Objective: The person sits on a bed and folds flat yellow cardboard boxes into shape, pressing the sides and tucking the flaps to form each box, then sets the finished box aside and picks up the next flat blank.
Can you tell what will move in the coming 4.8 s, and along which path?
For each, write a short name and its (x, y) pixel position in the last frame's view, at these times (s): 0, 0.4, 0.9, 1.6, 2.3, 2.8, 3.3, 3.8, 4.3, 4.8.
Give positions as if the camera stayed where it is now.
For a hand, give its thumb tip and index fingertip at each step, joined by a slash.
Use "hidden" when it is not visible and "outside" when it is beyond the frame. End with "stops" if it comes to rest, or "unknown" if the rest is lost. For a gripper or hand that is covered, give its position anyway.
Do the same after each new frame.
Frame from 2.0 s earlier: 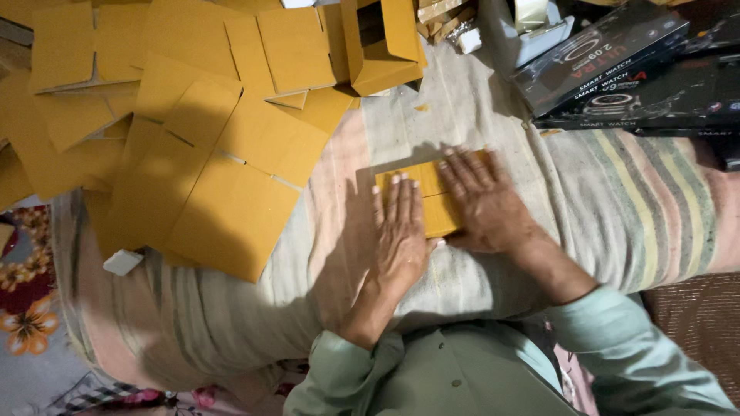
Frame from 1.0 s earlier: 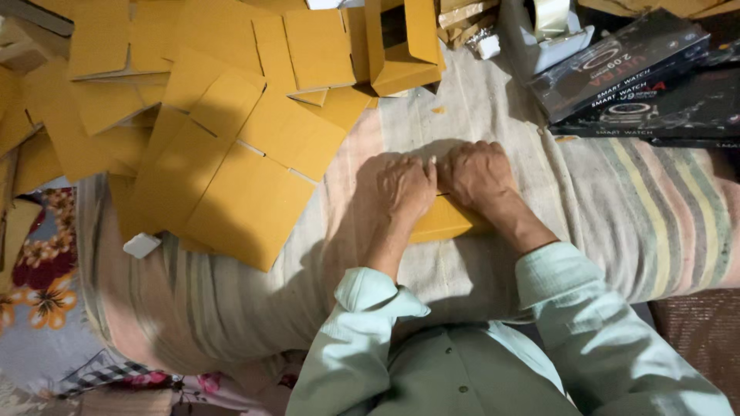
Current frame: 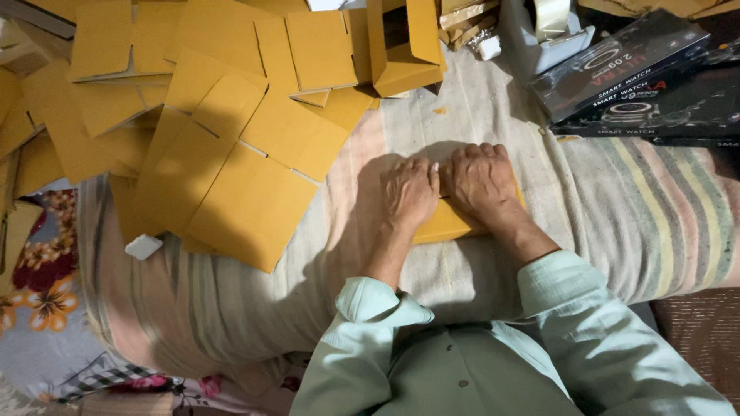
left hand: (433, 166)/(424, 168) (428, 168)/(420, 174) (422, 166)/(413, 171) (436, 257)/(429, 187) (440, 245)/(428, 184) (441, 241)/(436, 183) (436, 201)/(428, 158) (412, 166)/(404, 168) (423, 160)/(416, 170) (421, 163)/(413, 171)
right hand: (448, 171)/(461, 167) (447, 169)/(462, 166) (451, 163)/(467, 162) (430, 247)/(438, 188) (444, 247)/(456, 174) (446, 250)/(453, 175) (440, 207)/(442, 162) (456, 160)/(473, 160) (454, 158)/(470, 164) (438, 171)/(448, 175)

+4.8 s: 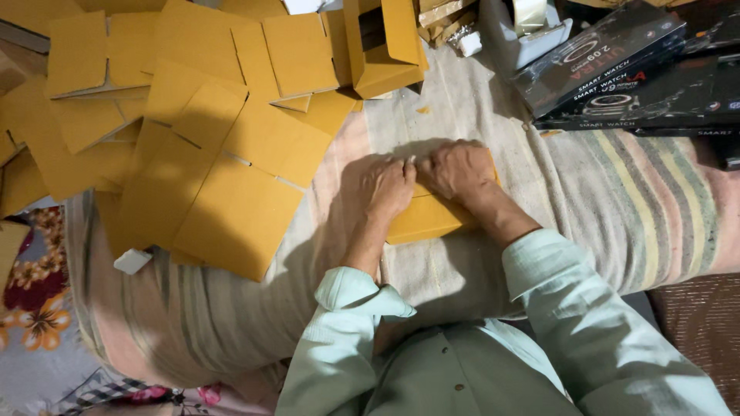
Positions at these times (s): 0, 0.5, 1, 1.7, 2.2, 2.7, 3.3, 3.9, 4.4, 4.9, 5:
small yellow cardboard box: (437, 200) (444, 198) (446, 196) (446, 193) (448, 192) (445, 198) (446, 200) (440, 172) (287, 245) hidden hidden
left hand: (411, 161)/(404, 169) (426, 211)/(420, 178) (437, 243)/(415, 189) (434, 237)/(421, 190) (424, 180)/(417, 161) (423, 170)/(417, 170) (417, 197)/(383, 174) (390, 204)/(399, 206) (398, 210)/(398, 198) (389, 187)/(394, 184) (382, 152)/(366, 140)
right hand: (428, 169)/(439, 172) (431, 210)/(437, 168) (440, 243)/(443, 182) (443, 241)/(447, 174) (429, 173)/(434, 159) (427, 176)/(437, 166) (467, 191)/(497, 147) (500, 172)/(505, 158) (349, 243)/(348, 198) (458, 221)/(456, 199) (461, 228)/(461, 209)

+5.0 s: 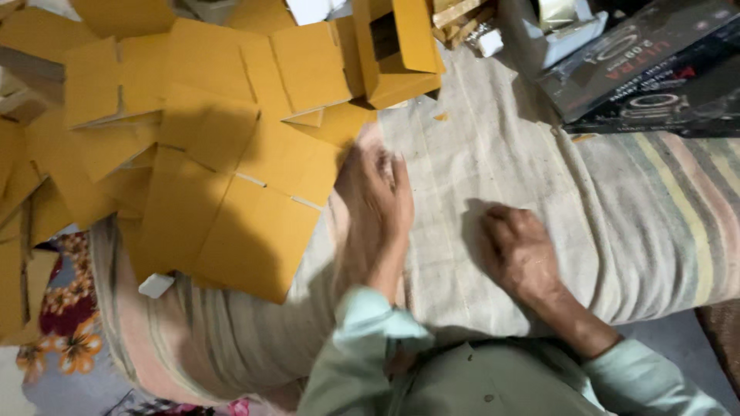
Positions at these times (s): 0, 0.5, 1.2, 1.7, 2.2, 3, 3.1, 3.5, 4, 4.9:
yellow cardboard box with open flaps: (397, 50) (395, 59) (463, 174) (437, 211) (442, 210) (487, 205) (481, 199) (421, 220) outside outside
larger yellow cardboard box blank: (246, 195) (246, 195) (246, 195) (246, 195) (246, 195) (246, 195) (246, 195) (246, 195) (246, 195) (427, 180)
left hand: (398, 159)/(381, 147) (363, 101)/(363, 100) (430, 232)/(414, 178) (430, 225)/(420, 200) (425, 224)/(417, 197) (388, 144)/(342, 131) (388, 167)/(351, 139) (424, 222)/(420, 205) outside/(194, 383) (371, 243)/(360, 234)
right hand: (485, 236)/(484, 216) (469, 239)/(483, 198) (464, 209)/(468, 181) (434, 241)/(433, 185) (420, 241)/(427, 180) (532, 233)/(524, 189) (527, 230)/(520, 184) (494, 259)/(483, 202) (395, 181)/(388, 155) (505, 117)/(504, 104)

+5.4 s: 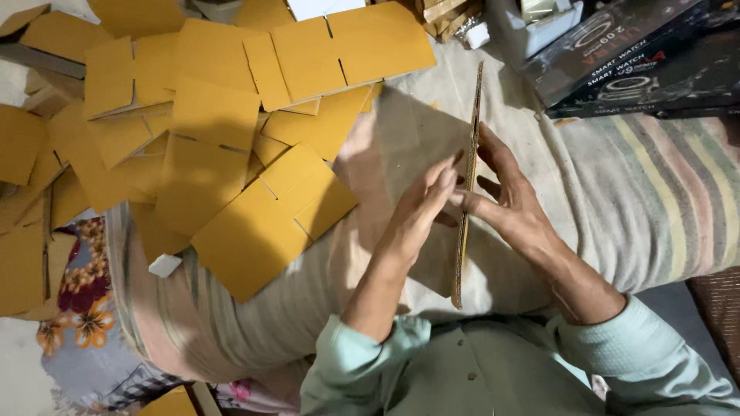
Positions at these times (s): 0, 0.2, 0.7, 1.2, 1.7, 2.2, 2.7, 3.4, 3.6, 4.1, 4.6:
larger yellow cardboard box blank: (468, 185) (466, 187) (473, 198) (456, 176) (440, 164) (439, 164) (430, 176) (426, 174) (442, 172) (447, 173) (453, 175)
left hand: (443, 177)/(453, 159) (473, 164)/(467, 140) (456, 175)/(434, 136) (417, 225)/(406, 168) (404, 154)/(395, 114) (404, 113)/(406, 81) (364, 139)/(361, 135) (370, 203)/(375, 185) (395, 194)/(395, 180) (415, 171)/(374, 121) (402, 193)/(384, 156)
right hand: (458, 197)/(480, 129) (452, 211)/(481, 132) (483, 203)/(483, 164) (485, 113)/(506, 99) (476, 165)/(489, 123) (450, 267)/(450, 221) (471, 235)/(451, 194) (465, 218)/(464, 198) (499, 174)/(501, 173) (511, 162)/(541, 98) (372, 193)/(389, 137)

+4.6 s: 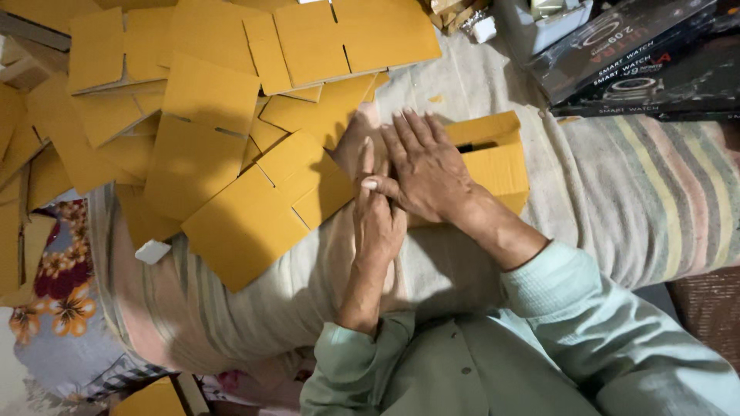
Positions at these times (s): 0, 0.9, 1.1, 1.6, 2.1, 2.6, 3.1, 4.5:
left hand: (401, 185)/(385, 147) (471, 150)/(451, 118) (457, 146)/(444, 136) (485, 146)/(476, 138) (440, 152)/(428, 148) (423, 151)/(419, 146) (432, 145)/(423, 146) (435, 206)/(432, 159)
right hand: (370, 185)/(389, 129) (474, 154)/(478, 120) (488, 143)/(496, 114) (487, 152)/(489, 126) (485, 139)/(488, 120) (459, 139)/(464, 131) (489, 137)/(495, 128) (452, 192)/(445, 153)

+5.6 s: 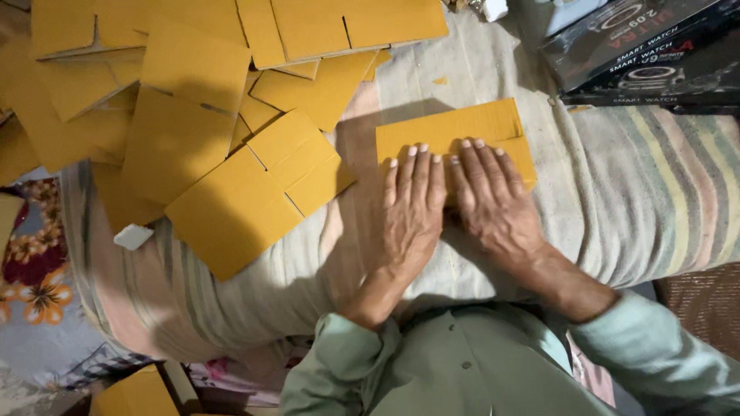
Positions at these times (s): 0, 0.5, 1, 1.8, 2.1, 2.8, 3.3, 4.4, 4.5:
larger yellow cardboard box blank: (454, 155) (450, 157) (447, 163) (450, 163) (451, 163) (452, 107) (448, 144) (446, 151) (446, 152)
left hand: (437, 194)/(434, 153) (440, 131)/(428, 110) (431, 115)/(421, 123) (424, 114)/(413, 127) (429, 135)/(411, 114) (423, 155)/(370, 107) (410, 165)/(385, 140) (398, 185)/(373, 140) (400, 181)/(387, 141)
right hand: (464, 198)/(460, 154) (443, 124)/(450, 108) (441, 123)/(450, 120) (446, 113)/(464, 119) (435, 133)/(445, 114) (518, 123)/(521, 70) (495, 141)/(513, 122) (385, 166)/(387, 125) (419, 142)/(430, 109)

